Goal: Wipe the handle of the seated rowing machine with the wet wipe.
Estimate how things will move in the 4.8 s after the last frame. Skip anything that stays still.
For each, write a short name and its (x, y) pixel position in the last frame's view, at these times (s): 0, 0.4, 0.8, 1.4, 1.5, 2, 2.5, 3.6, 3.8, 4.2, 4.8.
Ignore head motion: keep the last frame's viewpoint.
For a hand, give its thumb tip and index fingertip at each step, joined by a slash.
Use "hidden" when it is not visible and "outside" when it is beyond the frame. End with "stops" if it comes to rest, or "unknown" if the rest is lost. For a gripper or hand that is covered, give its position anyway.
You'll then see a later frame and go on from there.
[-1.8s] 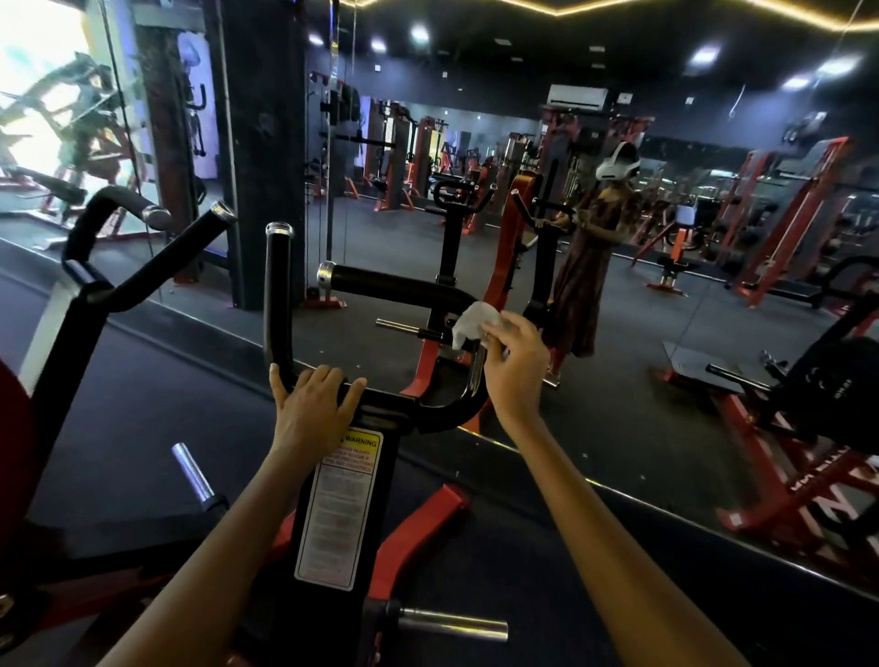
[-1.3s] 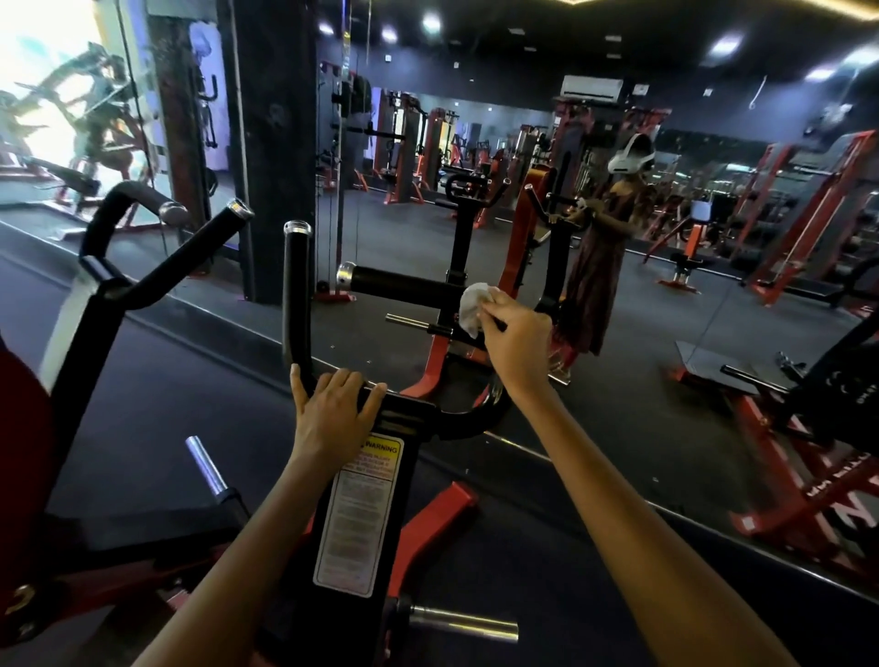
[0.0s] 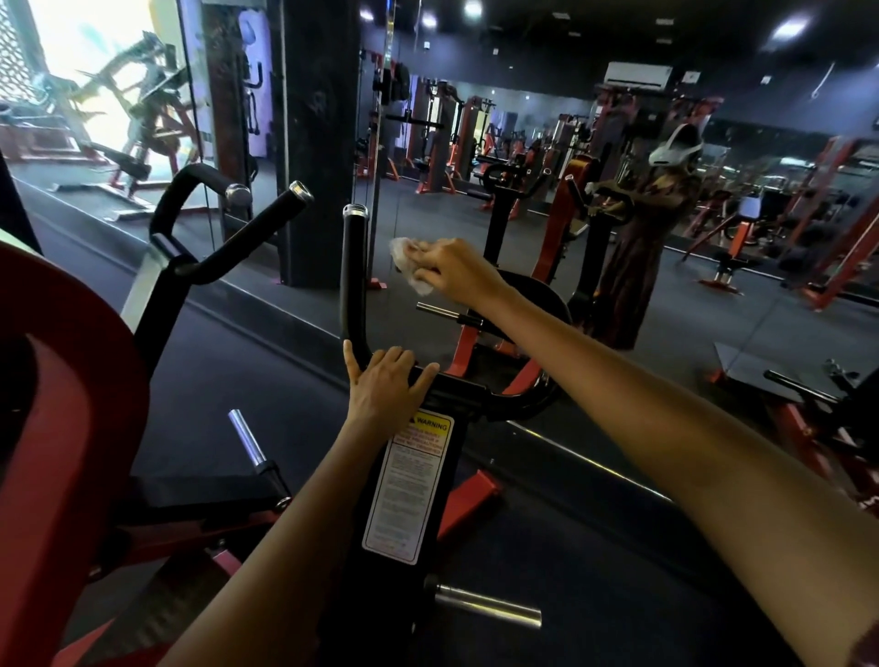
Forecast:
white wet wipe: (408, 261) (444, 271) (473, 254) (507, 275) (538, 287) (528, 289) (559, 373) (522, 384) (548, 337) (520, 422) (553, 306)
right hand: (421, 273)/(412, 254) (455, 274)/(456, 272) (464, 245)/(472, 255) (538, 287)/(515, 275) (554, 303)/(536, 291) (541, 297)/(527, 295) (557, 386)/(559, 367) (551, 397)/(524, 372) (561, 359)/(547, 343) (525, 417)/(520, 405) (565, 305)/(548, 310)

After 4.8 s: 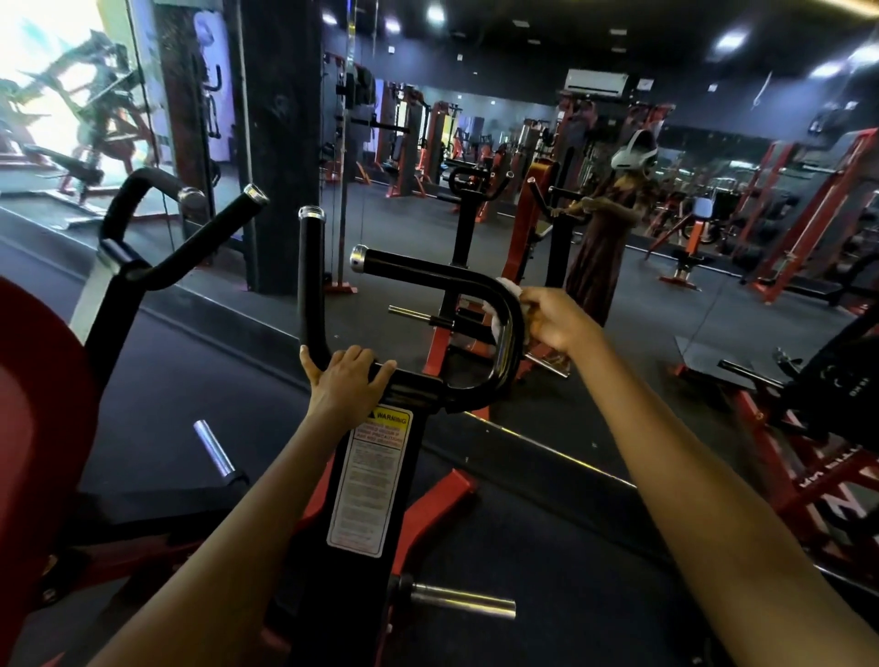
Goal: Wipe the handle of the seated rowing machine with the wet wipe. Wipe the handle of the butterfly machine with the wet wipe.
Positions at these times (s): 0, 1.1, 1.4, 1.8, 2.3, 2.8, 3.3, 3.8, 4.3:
white wet wipe: (505, 300) (393, 259) (357, 253) (417, 270) (499, 313) (482, 373) (398, 430) outside hidden
left hand: (386, 359)/(373, 369) (389, 356)/(376, 367) (389, 355)/(375, 369) (387, 356)/(371, 376) (390, 359)/(373, 365) (388, 366)/(375, 358) (335, 474)/(307, 445) outside unknown
right hand: (516, 299)/(502, 305) (411, 260)/(393, 251) (374, 256)/(365, 255) (458, 274)/(430, 278) (515, 348)/(498, 327) (473, 402)/(456, 378) (420, 428)/(397, 427) outside unknown

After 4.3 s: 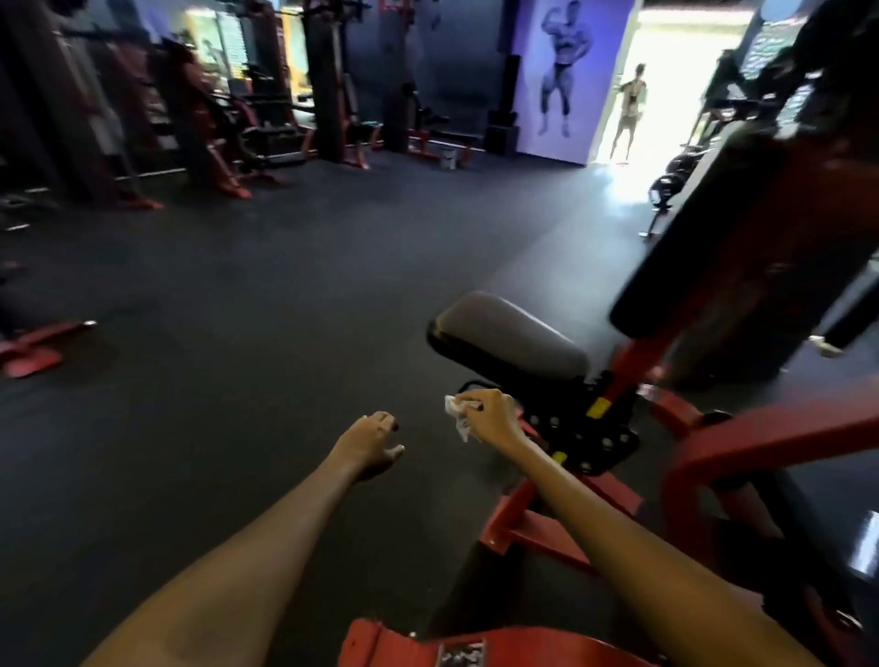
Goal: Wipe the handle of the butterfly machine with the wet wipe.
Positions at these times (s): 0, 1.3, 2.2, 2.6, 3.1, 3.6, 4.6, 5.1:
white wet wipe: (459, 413) (276, 272) (420, 227) (488, 219) (557, 221) (644, 244) (773, 296) (757, 293)
left hand: (406, 444)/(398, 424) (241, 287)/(240, 278) (396, 231)/(400, 227) (466, 217)/(472, 214) (538, 215)/(544, 215) (625, 231)/(629, 235) (790, 290)/(802, 298) (789, 310)/(804, 316)
right hand: (464, 407)/(463, 417) (287, 271)/(281, 271) (417, 224)/(422, 231) (488, 216)/(491, 221) (559, 217)/(562, 221) (642, 246)/(640, 248) (771, 290)/(768, 303) (757, 287)/(744, 298)

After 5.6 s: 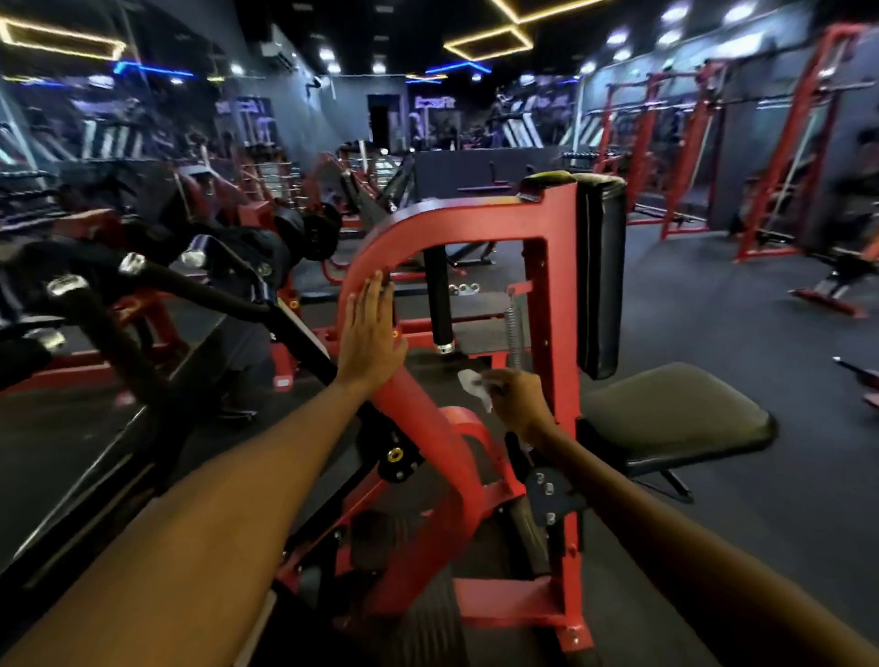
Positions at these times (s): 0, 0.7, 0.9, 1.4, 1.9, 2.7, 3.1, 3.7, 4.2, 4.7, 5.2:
white wet wipe: (475, 386) (457, 325) (454, 323) (452, 313) (451, 289) (442, 263) (446, 295) hidden hidden hidden (451, 252)
left hand: (397, 343)/(384, 286) (383, 297)/(364, 245) (387, 297)/(364, 246) (390, 294)/(366, 247) (392, 292)/(365, 246) (394, 293)/(366, 246) stops
right hand: (497, 391)/(480, 389) (454, 334)/(464, 328) (448, 336)/(459, 324) (448, 326)/(455, 319) (443, 306)/(444, 298) (443, 283)/(448, 263) (447, 304)/(451, 287) (431, 265)/(431, 252) (436, 268)/(431, 259) (430, 276)/(435, 265) (436, 275)/(454, 250)

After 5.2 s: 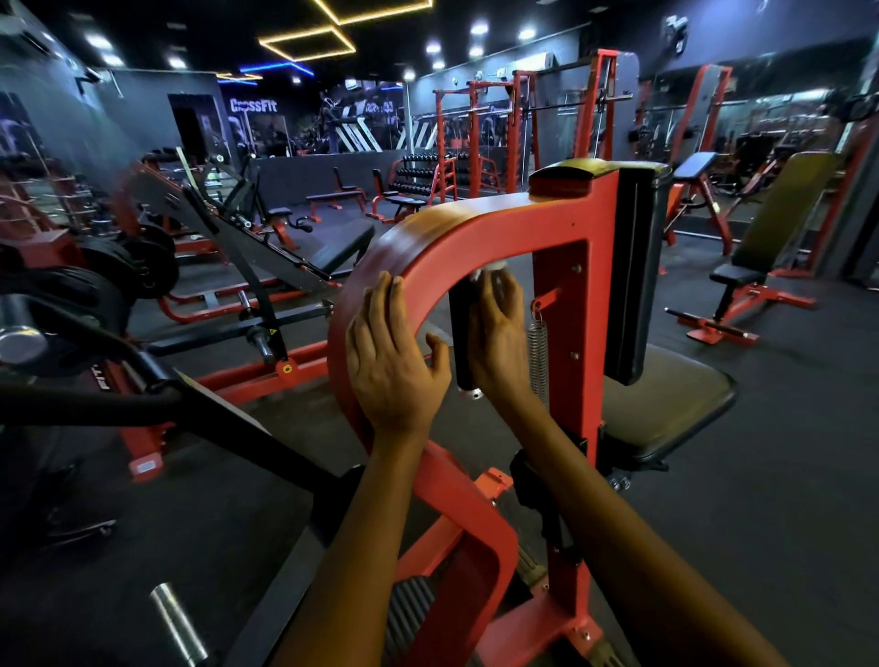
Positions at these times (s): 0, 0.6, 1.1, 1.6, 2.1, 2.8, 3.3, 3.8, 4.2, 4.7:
white wet wipe: (488, 270) (477, 302) (482, 305) (448, 303) (472, 293) (471, 360) (472, 363) (477, 347) (468, 285) (472, 297)
right hand: (474, 303)/(485, 267) (463, 300)/(463, 281) (465, 304)/(463, 288) (458, 327)/(453, 297) (463, 330)/(457, 304) (465, 378)/(458, 364) (464, 389)/(456, 372) (462, 367)/(457, 349) (471, 308)/(474, 287) (480, 311)/(475, 292)

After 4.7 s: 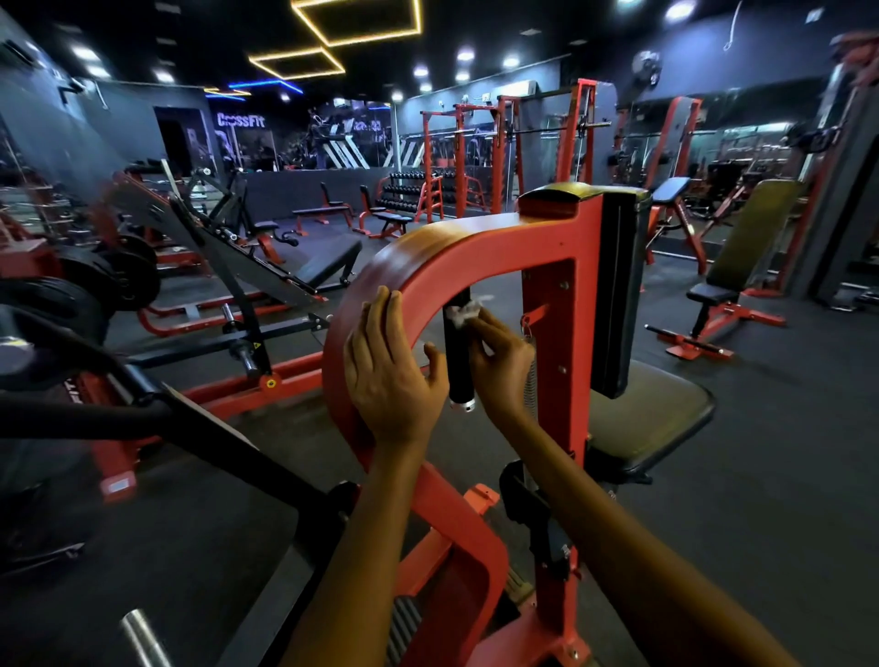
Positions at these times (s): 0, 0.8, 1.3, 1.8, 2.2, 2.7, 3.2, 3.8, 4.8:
white wet wipe: (466, 312) hidden hidden hidden hidden hidden (467, 411) (458, 311) (459, 409)
right hand: (473, 326)/(469, 308) (467, 293)/(452, 298) (462, 291)/(445, 289) (462, 297)/(444, 305) (467, 311)/(443, 319) (471, 367)/(446, 386) (476, 411)/(464, 407) (459, 334)/(460, 328) (472, 411)/(453, 407)

